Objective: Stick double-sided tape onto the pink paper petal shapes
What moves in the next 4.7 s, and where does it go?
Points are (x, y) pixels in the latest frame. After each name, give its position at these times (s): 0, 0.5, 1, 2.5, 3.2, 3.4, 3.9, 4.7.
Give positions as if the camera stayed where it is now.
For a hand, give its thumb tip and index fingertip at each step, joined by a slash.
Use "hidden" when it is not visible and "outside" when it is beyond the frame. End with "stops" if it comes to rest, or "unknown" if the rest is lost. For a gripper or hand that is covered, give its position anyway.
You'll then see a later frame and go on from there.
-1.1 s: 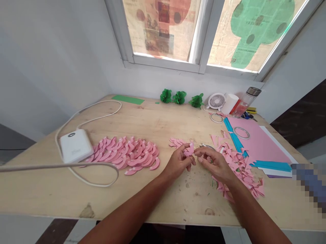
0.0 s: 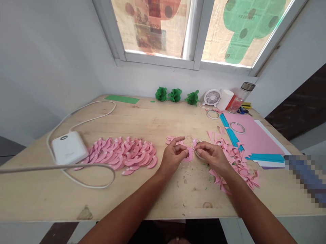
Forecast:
right hand: (197, 150)/(194, 151) (195, 153)/(193, 156) stops

